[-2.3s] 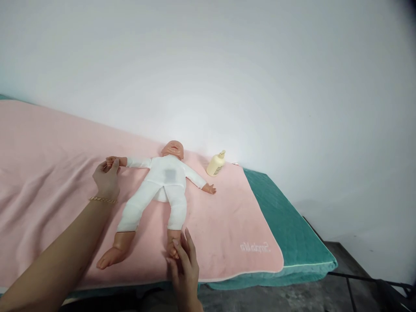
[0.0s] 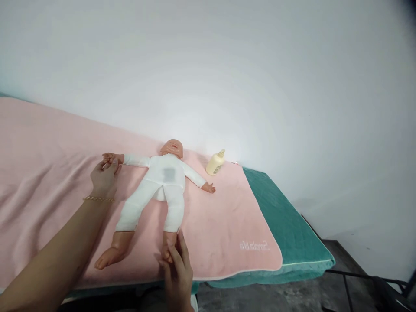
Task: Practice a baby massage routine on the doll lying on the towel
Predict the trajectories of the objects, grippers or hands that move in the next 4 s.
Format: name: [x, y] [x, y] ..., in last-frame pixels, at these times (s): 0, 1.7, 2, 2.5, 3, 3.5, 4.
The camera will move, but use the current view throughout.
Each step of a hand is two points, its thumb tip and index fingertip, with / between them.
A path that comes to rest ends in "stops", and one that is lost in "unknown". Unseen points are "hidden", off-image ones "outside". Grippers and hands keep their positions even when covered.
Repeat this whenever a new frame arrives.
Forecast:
right hand: [167, 259]/[170, 242] [179, 239]/[184, 219] [177, 255]/[180, 236] [177, 248]/[184, 228] [181, 204]/[186, 187] [181, 206]/[185, 189] [173, 254]/[172, 239]

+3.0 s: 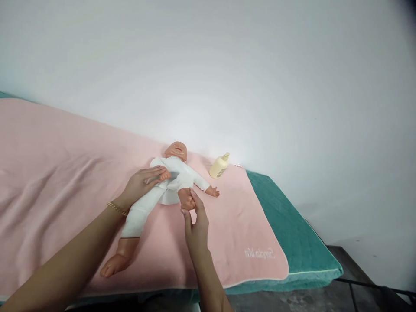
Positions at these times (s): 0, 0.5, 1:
left hand: [160, 177]/[163, 169] [158, 175]/[160, 169] [120, 160]/[122, 163]
right hand: [187, 210]/[192, 192] [187, 212]/[190, 194] [177, 262]/[177, 246]

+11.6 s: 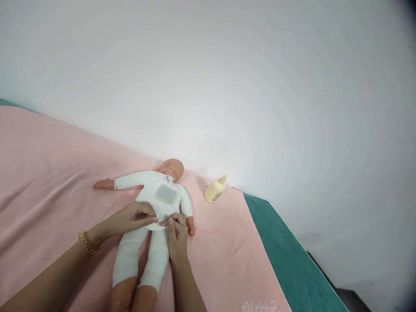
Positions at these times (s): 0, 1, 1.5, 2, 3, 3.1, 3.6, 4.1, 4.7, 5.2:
left hand: [158, 216]/[154, 224] [149, 206]/[156, 212] [153, 208]/[157, 214] [157, 211]/[160, 211] [167, 187]/[165, 194] [167, 188]/[166, 193] [166, 189]/[167, 190] [165, 189]/[168, 182] [163, 195]/[159, 203] unknown
right hand: [171, 219]/[158, 223] [172, 222]/[161, 217] [172, 217]/[159, 216] [170, 217]/[161, 211] [172, 190]/[165, 193] [172, 190]/[165, 193] [171, 189]/[164, 191] [169, 188]/[167, 185] [177, 198]/[170, 203] [160, 218]/[155, 224]

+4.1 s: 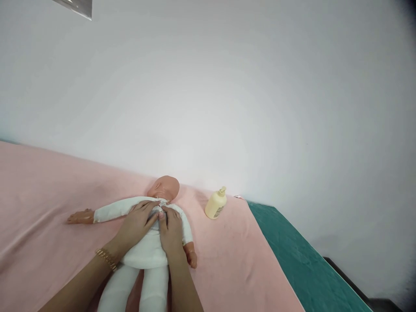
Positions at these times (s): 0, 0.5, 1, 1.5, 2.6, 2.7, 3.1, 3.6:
left hand: [158, 212]/[161, 204] [153, 223]/[150, 232] unknown
right hand: [162, 212]/[160, 207] [170, 225]/[162, 231] [152, 253]/[146, 261] [158, 238]/[151, 245] [160, 230]/[153, 236] [164, 222]/[157, 226] [164, 215]/[159, 212] [165, 214]/[160, 210]

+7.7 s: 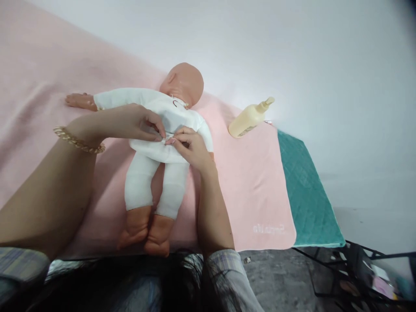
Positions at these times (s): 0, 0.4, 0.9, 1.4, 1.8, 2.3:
right hand: [171, 138]/[164, 146] [173, 134]/[168, 140] [189, 122]/[181, 120] [181, 123]/[176, 117] [183, 123]/[178, 114] [185, 118]/[176, 116]

